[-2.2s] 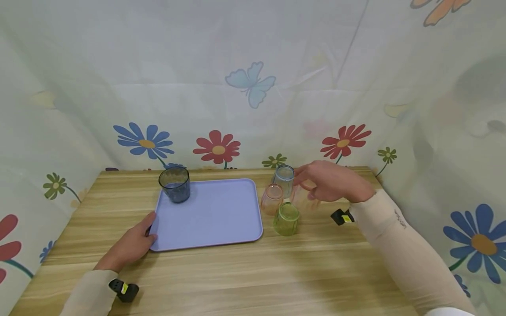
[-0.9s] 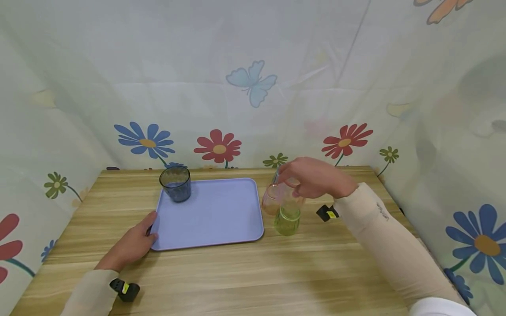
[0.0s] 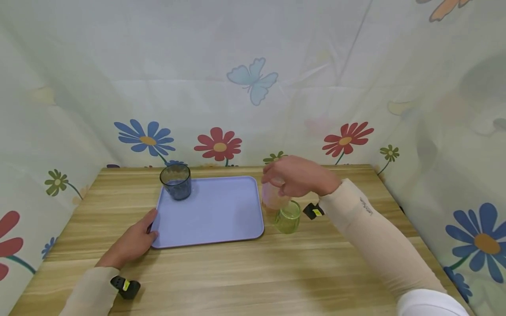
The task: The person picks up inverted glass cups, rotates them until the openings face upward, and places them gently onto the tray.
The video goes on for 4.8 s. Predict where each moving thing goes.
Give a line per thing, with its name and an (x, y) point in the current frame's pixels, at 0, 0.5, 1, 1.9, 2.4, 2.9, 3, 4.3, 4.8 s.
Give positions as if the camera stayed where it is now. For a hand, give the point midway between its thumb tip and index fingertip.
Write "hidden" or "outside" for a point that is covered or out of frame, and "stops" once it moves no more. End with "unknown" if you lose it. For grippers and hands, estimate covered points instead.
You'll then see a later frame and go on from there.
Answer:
pink glass cup: (275, 193) (269, 194) (263, 194) (253, 196) (247, 197) (241, 198) (239, 198) (229, 201) (225, 203)
right hand: (267, 186) (260, 186) (256, 186) (245, 189) (239, 190) (232, 192) (230, 192) (221, 195) (220, 197)

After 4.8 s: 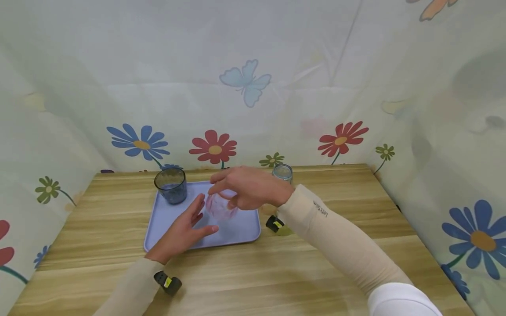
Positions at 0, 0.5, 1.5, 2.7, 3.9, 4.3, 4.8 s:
pink glass cup: (221, 206) (216, 205) (216, 199) (212, 205) (219, 185) (219, 184) (216, 181)
left hand: (207, 208) (216, 201) (210, 198) (217, 199) (206, 175) (207, 177) (204, 172)
right hand: (215, 199) (214, 197) (219, 192) (210, 200) (220, 177) (219, 176) (218, 171)

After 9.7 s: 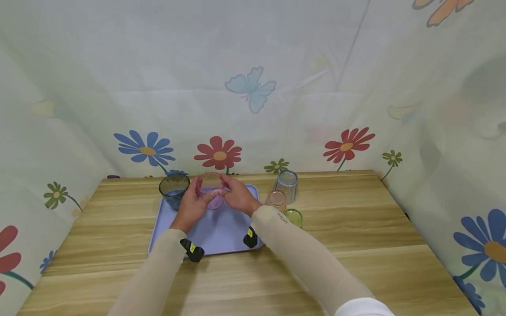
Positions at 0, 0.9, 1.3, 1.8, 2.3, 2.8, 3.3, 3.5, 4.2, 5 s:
left hand: (205, 182) (205, 181) (202, 181) (204, 184) (200, 193) (193, 201) (184, 203) (176, 204) (163, 221) (156, 227)
right hand: (215, 181) (215, 180) (216, 178) (213, 180) (216, 184) (226, 187) (241, 188) (248, 189) (265, 196) (267, 202)

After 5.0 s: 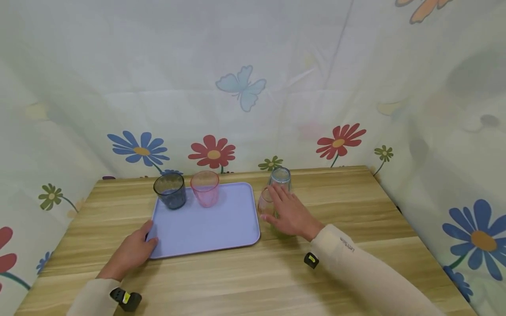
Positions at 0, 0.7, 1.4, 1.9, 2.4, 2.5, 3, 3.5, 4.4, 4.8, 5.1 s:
pale peach clear glass cup: (266, 202) (264, 201) (263, 200) (264, 200) (262, 201) (263, 201) (261, 198) (260, 192) (260, 185) stops
right hand: (260, 199) (259, 201) (259, 199) (260, 196) (260, 194) (259, 194) (258, 190) (253, 182) (250, 172) stops

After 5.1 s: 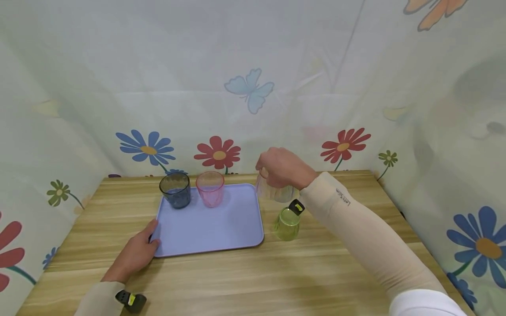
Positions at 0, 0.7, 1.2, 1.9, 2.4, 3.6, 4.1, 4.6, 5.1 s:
pale peach clear glass cup: (268, 183) (261, 182) (253, 183) (246, 185) (244, 186) (237, 188) (232, 190) (226, 191) (224, 193)
right hand: (255, 171) (248, 171) (242, 172) (236, 175) (233, 176) (234, 178) (227, 180) (223, 182) (221, 184)

